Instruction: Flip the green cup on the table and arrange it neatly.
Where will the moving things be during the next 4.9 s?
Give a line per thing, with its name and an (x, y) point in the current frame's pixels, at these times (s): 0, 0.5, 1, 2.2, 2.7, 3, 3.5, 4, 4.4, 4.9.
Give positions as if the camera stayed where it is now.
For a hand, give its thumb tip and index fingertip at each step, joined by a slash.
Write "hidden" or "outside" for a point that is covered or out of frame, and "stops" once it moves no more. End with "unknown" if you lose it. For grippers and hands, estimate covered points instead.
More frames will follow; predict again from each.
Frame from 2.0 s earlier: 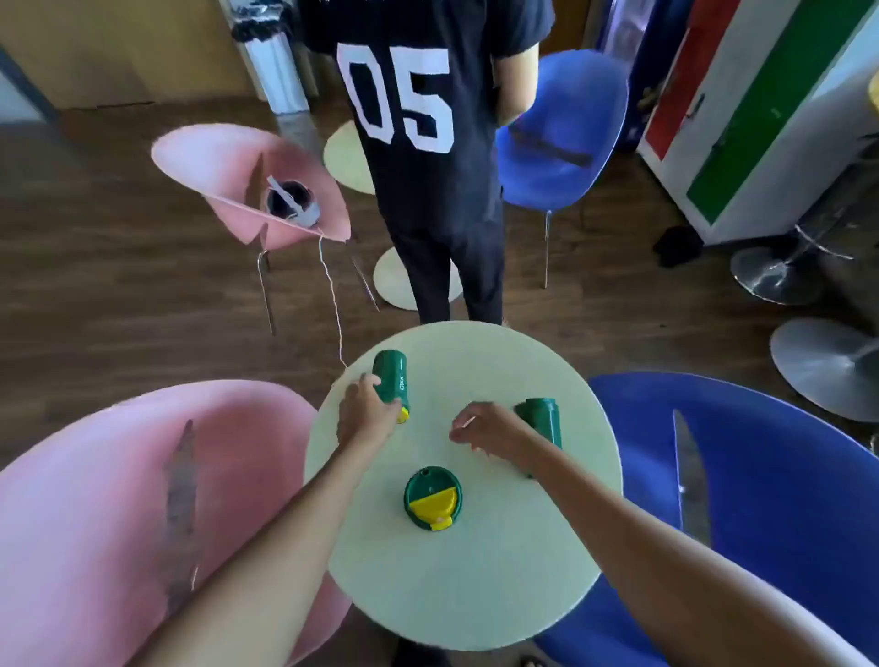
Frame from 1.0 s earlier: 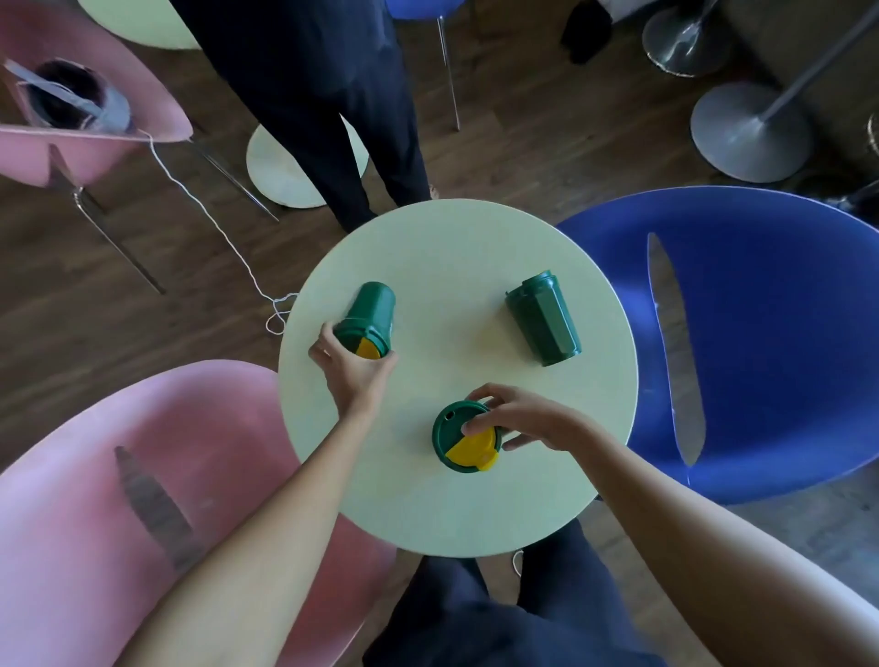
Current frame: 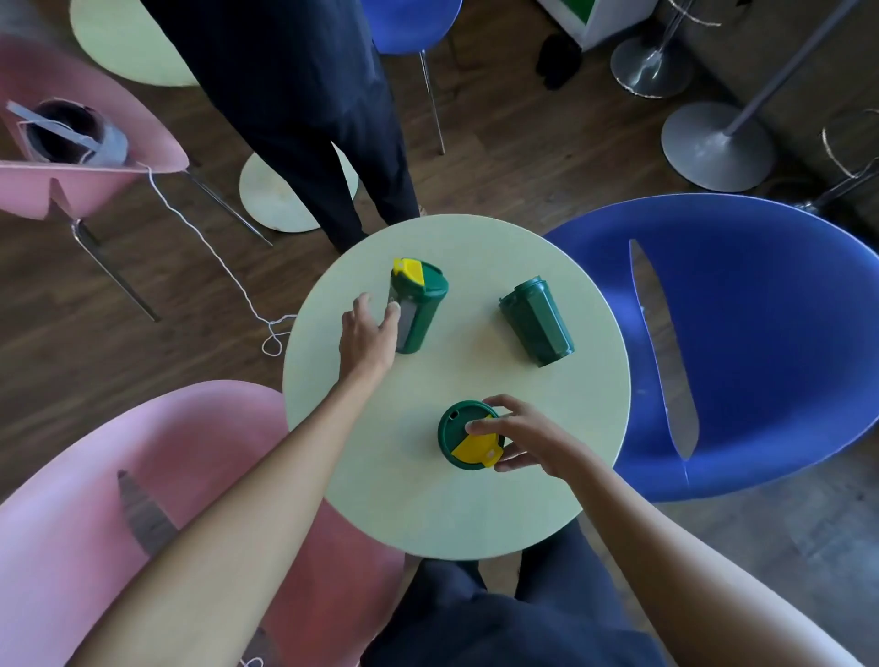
green cup with yellow flap: (416, 304) (430, 264) (437, 291) (420, 341) (424, 364) stops
green cup with yellow flap: (471, 435) (469, 443) (469, 443) (467, 437) (472, 414) stops
green cup with yellow flap: (537, 322) (537, 322) (537, 322) (537, 322) (537, 322) (537, 322) (533, 325) (515, 327) (481, 324) (491, 337)
left hand: (391, 307)/(366, 296) (434, 297)/(401, 274) (446, 334)/(417, 301) (412, 342)/(428, 308) (417, 366)/(434, 330) (417, 370)/(433, 329) (424, 374)/(415, 338) stops
right hand: (468, 430)/(475, 411) (466, 431)/(470, 408) (466, 430)/(471, 408) (466, 427)/(480, 409) (471, 409)/(483, 398) (469, 408)/(485, 398) (508, 304)/(530, 280) (496, 328)/(502, 288) (485, 359)/(485, 313) (493, 339)/(471, 310)

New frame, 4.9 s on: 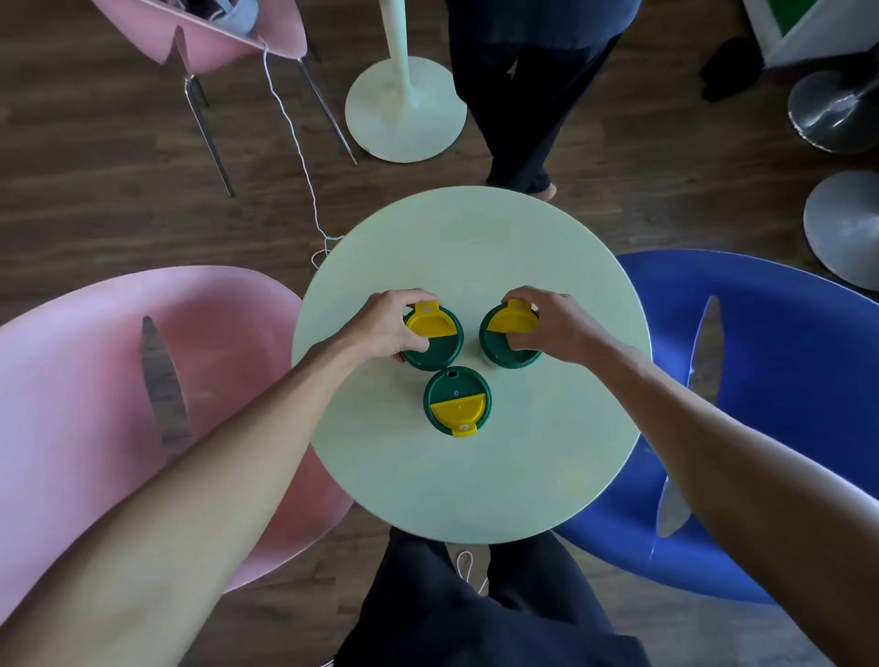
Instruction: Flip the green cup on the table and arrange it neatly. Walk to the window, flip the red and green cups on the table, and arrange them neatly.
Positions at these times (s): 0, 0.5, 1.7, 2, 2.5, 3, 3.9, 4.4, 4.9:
green cup with yellow flap: (431, 337) (412, 346) (427, 356) (427, 356) hidden hidden hidden hidden hidden
green cup with yellow flap: (511, 336) (478, 336) (493, 345) (493, 345) hidden hidden hidden hidden hidden
left hand: (422, 345)/(442, 304) (404, 354)/(421, 314) (520, 300)/(525, 295) (784, 424)/(781, 427) outside unknown
right hand: (511, 339)/(503, 301) (477, 341)/(464, 304) (608, 341)/(605, 334) (877, 514)/(858, 497) outside unknown

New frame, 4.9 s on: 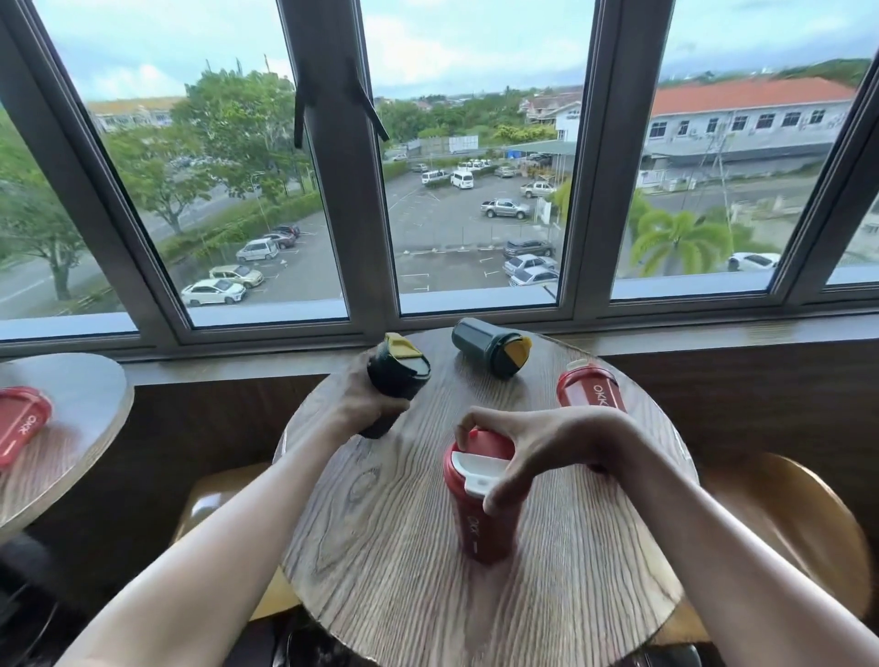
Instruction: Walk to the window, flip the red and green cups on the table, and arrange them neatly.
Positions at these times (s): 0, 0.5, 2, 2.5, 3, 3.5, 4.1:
green cup with yellow flap: (391, 385) (404, 397) (407, 376) stops
red cup with white flap: (486, 498) (487, 495) (412, 438) stops
left hand: (408, 403)/(386, 363) (424, 424)/(399, 381) (406, 426)/(410, 395) (355, 358)/(372, 342) (405, 362)/(422, 345) stops
right hand: (489, 507)/(463, 456) (510, 543)/(479, 447) (408, 478)/(417, 404) (491, 421)/(485, 395) (521, 354)/(508, 322) (503, 367)/(506, 334) (483, 336)/(494, 328)

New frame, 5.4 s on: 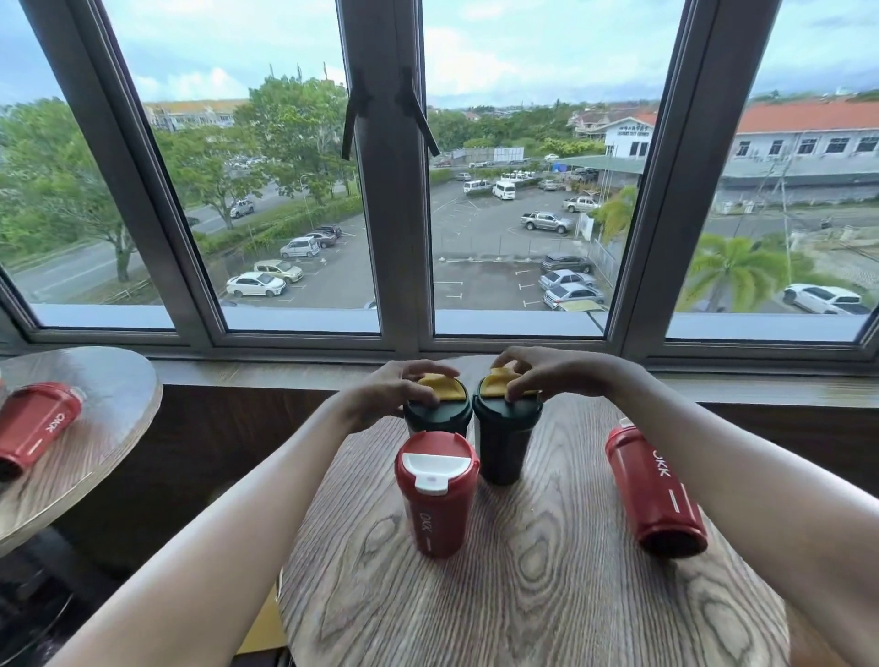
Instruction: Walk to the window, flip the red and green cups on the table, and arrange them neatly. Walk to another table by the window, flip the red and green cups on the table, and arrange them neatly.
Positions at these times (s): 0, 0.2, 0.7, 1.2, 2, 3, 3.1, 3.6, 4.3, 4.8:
red cup with white flap: (655, 490) (655, 490) (655, 490) (657, 490) (533, 494) (518, 484) (519, 485) (516, 482) (516, 482) hidden
left hand: (440, 404)/(459, 379) (439, 404)/(451, 374) (439, 404)/(457, 376) (443, 396)/(450, 389) (437, 417)/(422, 401) (422, 438)/(417, 443) (426, 433)/(415, 442) (406, 399)/(396, 405) outside outside
right hand: (507, 398)/(494, 377) (509, 397)/(500, 382) (523, 384)/(521, 370) (620, 471)/(669, 445) (519, 535)/(545, 463) (509, 532)/(530, 451) (513, 544)/(529, 453) (569, 415)/(557, 393) (35, 475)/(4, 462) outside

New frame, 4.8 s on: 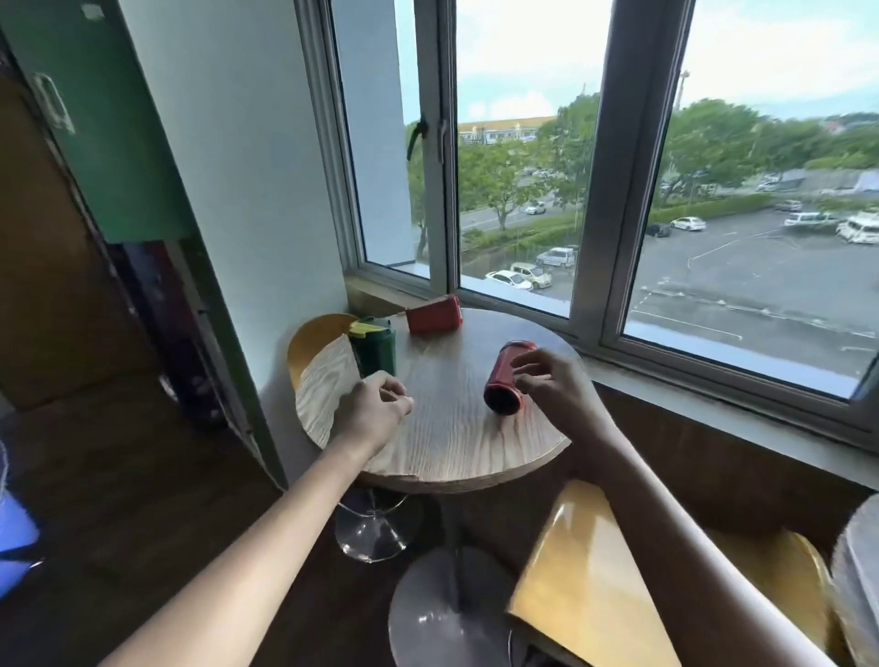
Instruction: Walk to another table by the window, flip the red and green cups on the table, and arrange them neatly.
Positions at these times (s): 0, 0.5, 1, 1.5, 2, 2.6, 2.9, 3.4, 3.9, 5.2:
green cup with yellow flap: (374, 349) (371, 347) (398, 341) (416, 344) (426, 351) stops
red cup with white flap: (510, 377) (516, 380) (519, 381) (518, 377) (496, 353) (485, 350) stops
left hand: (411, 401)/(407, 397) (391, 367)/(357, 345) (407, 364)/(396, 334) (419, 369)/(419, 338) (421, 379)/(428, 348) (422, 380)/(427, 351) (422, 382)/(428, 355) (420, 382)/(429, 354) (407, 311)/(408, 311) (450, 312)/(452, 299)
right hand: (518, 382)/(511, 368) (489, 352)/(529, 349) (480, 356)/(523, 358) (473, 358)/(501, 367) (452, 361)/(483, 329) (464, 317)/(480, 305) (470, 320)/(477, 306) (467, 319)/(474, 306) (470, 323)/(477, 311) (472, 325)/(477, 312)

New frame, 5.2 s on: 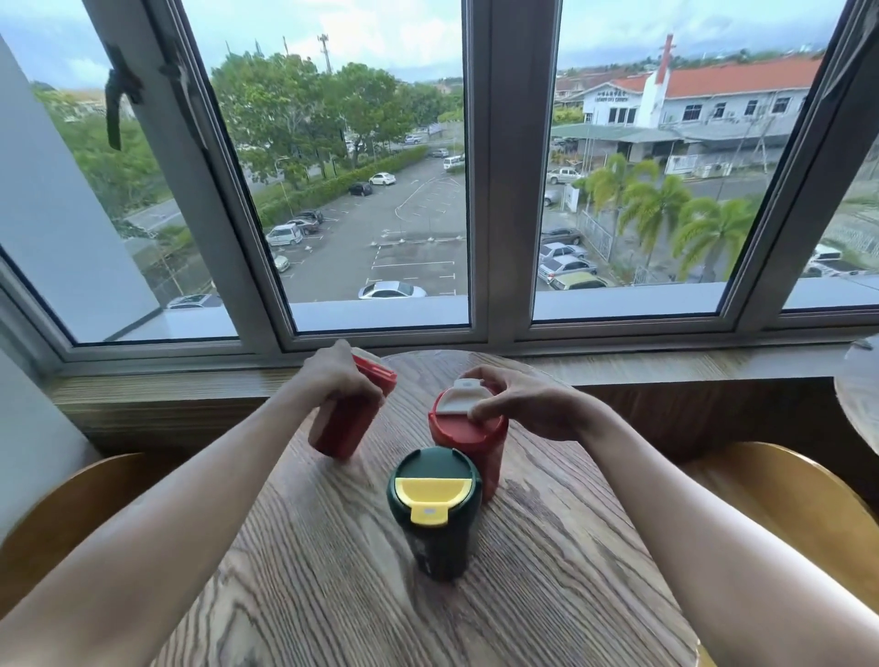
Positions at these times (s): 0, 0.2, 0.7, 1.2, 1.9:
red cup with white flap: (350, 408) (375, 410) (368, 433) (397, 442) (394, 444)
left hand: (395, 405)/(361, 374) (391, 429)/(361, 365) (372, 406)/(364, 377) (398, 418)/(398, 385) (398, 423)/(396, 392)

